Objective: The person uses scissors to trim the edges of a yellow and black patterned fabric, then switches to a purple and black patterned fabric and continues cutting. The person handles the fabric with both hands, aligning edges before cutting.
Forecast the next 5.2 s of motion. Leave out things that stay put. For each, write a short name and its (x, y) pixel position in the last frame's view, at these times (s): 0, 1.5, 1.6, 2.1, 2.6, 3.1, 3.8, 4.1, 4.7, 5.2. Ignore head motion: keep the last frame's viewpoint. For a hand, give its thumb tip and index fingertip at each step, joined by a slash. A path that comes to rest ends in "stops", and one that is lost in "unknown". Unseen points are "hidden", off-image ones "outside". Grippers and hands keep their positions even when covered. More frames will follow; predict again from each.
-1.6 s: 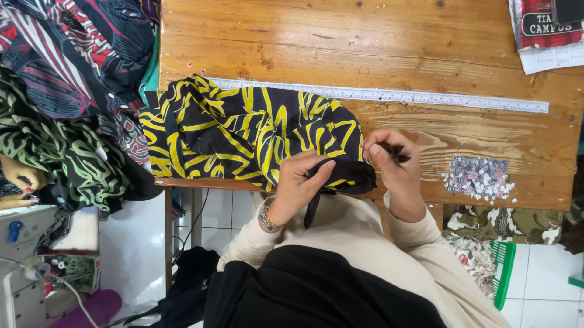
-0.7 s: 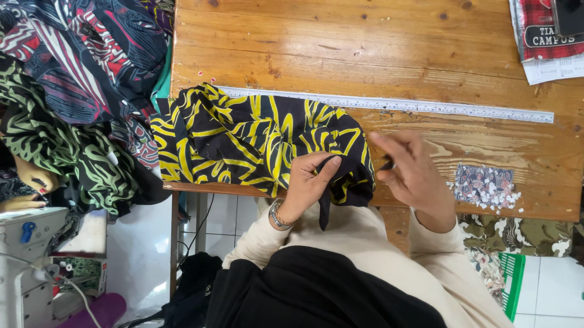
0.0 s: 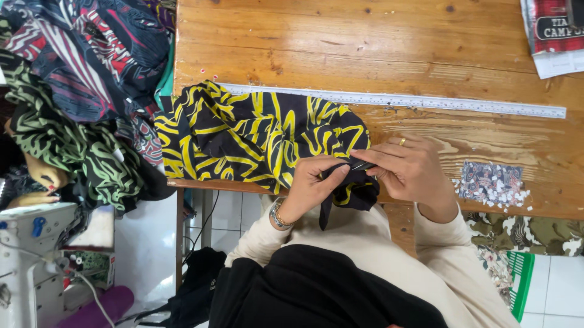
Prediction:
yellow and black patterned garment: (265, 139) (262, 133) (263, 136) (268, 134) (272, 139) (287, 144) (108, 131) outside outside outside
black thread snips: (363, 167) (369, 165) (383, 162) (396, 162) (400, 166) (484, 142) (200, 129) (238, 108) (237, 114) (249, 121)
left hand: (346, 170)/(349, 165) (298, 133)/(306, 133) (295, 135)/(303, 138) (288, 156)/(299, 152) (294, 166)/(297, 168) (203, 136)/(201, 140) (140, 179)/(133, 175) outside outside outside
right hand: (366, 170)/(354, 151) (350, 168)/(352, 165) (358, 168)/(353, 163) (370, 168)/(371, 156) (371, 169)/(378, 154) (537, 122)/(508, 132) (180, 130)/(162, 107) (213, 99)/(210, 81) (210, 98)/(214, 88) (223, 101)/(224, 94)

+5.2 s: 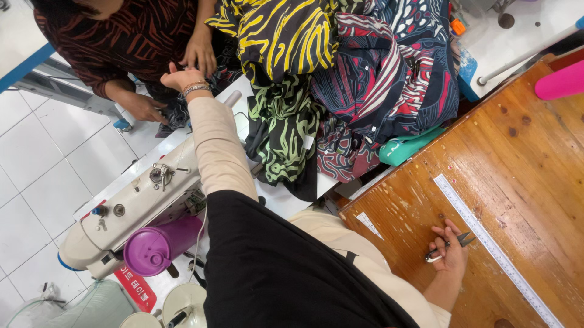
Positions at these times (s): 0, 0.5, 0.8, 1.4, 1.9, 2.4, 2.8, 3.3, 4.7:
purple, black and white patterned garment: (181, 108) (181, 108) (167, 60) (481, 234) (509, 267) (525, 249) (536, 241) (560, 244) (565, 256)
black thread snips: (451, 247) (452, 243) (453, 245) hidden hidden (528, 327) (520, 290) (507, 225) (553, 297)
left hand: (155, 69)/(164, 57) (150, 68)/(175, 74) (142, 56)/(156, 59) (405, 274)/(418, 278) (401, 238)/(411, 235) (391, 176)/(399, 173) (388, 160)/(396, 153) (425, 200)/(433, 192) (440, 235)/(420, 235)
right hand: (448, 216)/(447, 207) (449, 213)/(447, 204) (449, 213)/(447, 205) (480, 281)/(476, 273) (509, 322)/(504, 318) (511, 319)/outside (512, 231)/(514, 220) (482, 214)/(488, 213) (542, 284)/(542, 287)

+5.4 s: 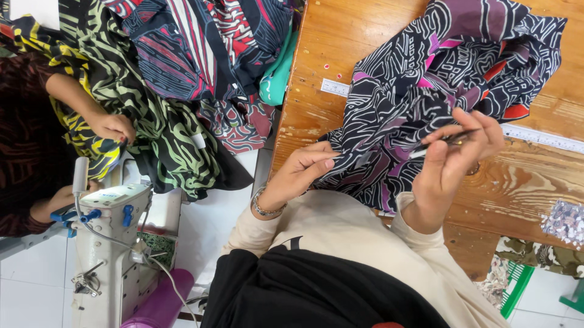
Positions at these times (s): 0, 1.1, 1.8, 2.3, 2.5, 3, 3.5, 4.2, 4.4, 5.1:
purple, black and white patterned garment: (433, 100) (434, 91) (438, 88) (436, 88) (436, 88) (438, 89) (442, 90) (435, 90) stops
black thread snips: (445, 142) (366, 188) (367, 185) (368, 182) (367, 182) (367, 181) (356, 175) (358, 156) stops
left hand: (333, 163)/(334, 172) (334, 165)/(349, 155) (335, 162)/(346, 160) (332, 158)/(347, 153) (332, 158)/(346, 152) (333, 158)/(344, 163) (336, 160)/(338, 171) (336, 158)/(341, 159) (336, 160)/(343, 151) (336, 160)/(334, 167)
right hand: (431, 137)/(460, 112) (365, 160)/(344, 182) (368, 164)/(346, 179) (368, 157)/(343, 176) (365, 156)/(341, 175) (368, 154)/(342, 175) (357, 157)/(352, 170) (352, 157)/(357, 151) stops

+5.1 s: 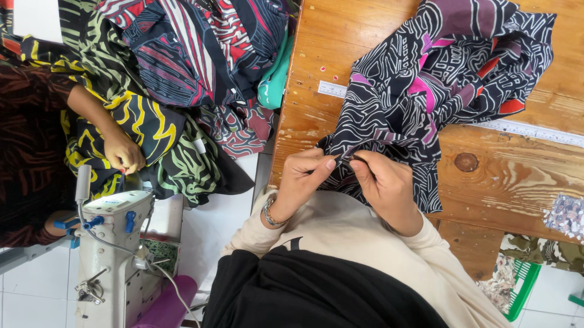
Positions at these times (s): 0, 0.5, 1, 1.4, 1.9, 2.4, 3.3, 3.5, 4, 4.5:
left hand: (333, 162)/(332, 170) (330, 159)/(333, 158) (330, 163)/(335, 166) (331, 162)/(335, 158) (330, 162)/(334, 155) (331, 162)/(334, 153) stops

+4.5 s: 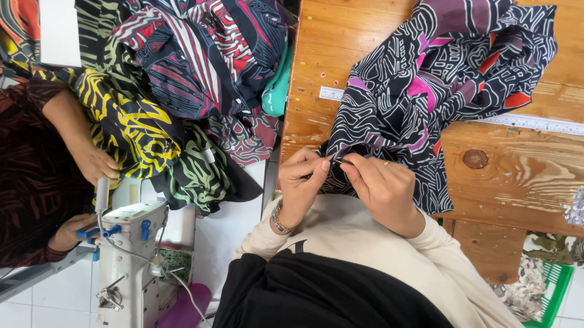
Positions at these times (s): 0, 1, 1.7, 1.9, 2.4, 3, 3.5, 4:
purple, black and white patterned garment: (429, 91) (459, 116) (456, 122) (455, 121) (454, 120) (454, 122) (464, 122) (448, 119)
black thread snips: (345, 161) (450, 210) (485, 178) (482, 175) (474, 171) (471, 172) (488, 228) (511, 219)
left hand: (328, 162)/(331, 153) (410, 203)/(433, 213) (418, 212)/(443, 225) (415, 215)/(438, 226) (410, 213)/(432, 224) (409, 213)/(431, 224) (409, 209)/(433, 219) (397, 200)/(428, 204)
right hand: (341, 163)/(349, 157) (421, 213)/(437, 197) (455, 202)/(452, 212) (457, 201)/(452, 213) (447, 198)/(447, 210) (447, 197)/(446, 210) (455, 218)/(462, 210) (483, 227)/(483, 225)

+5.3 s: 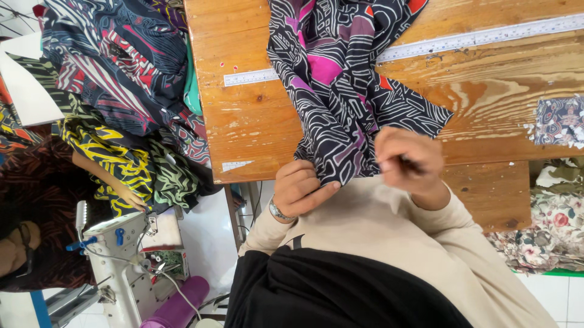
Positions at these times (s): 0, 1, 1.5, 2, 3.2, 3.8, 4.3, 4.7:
purple, black and white patterned garment: (341, 77) (339, 76) (343, 78) (337, 73) (331, 78) (336, 78) (329, 74) (326, 78)
black thread snips: (409, 165) (384, 190) (391, 191) (340, 190) (362, 160) (434, 189) (381, 187) (397, 180)
left hand: (332, 184)/(336, 183) (318, 174)/(312, 177) (284, 163)/(285, 171) (285, 165)/(282, 174) (316, 166)/(314, 164) (276, 149)/(271, 158) (301, 181)/(293, 181) (312, 191)/(307, 189)
right hand: (377, 158)/(376, 154) (347, 171)/(346, 164) (427, 202)/(423, 203) (310, 183)/(310, 171) (337, 156)/(341, 154) (406, 126)/(405, 126) (352, 157)/(359, 159) (350, 167)/(353, 158)

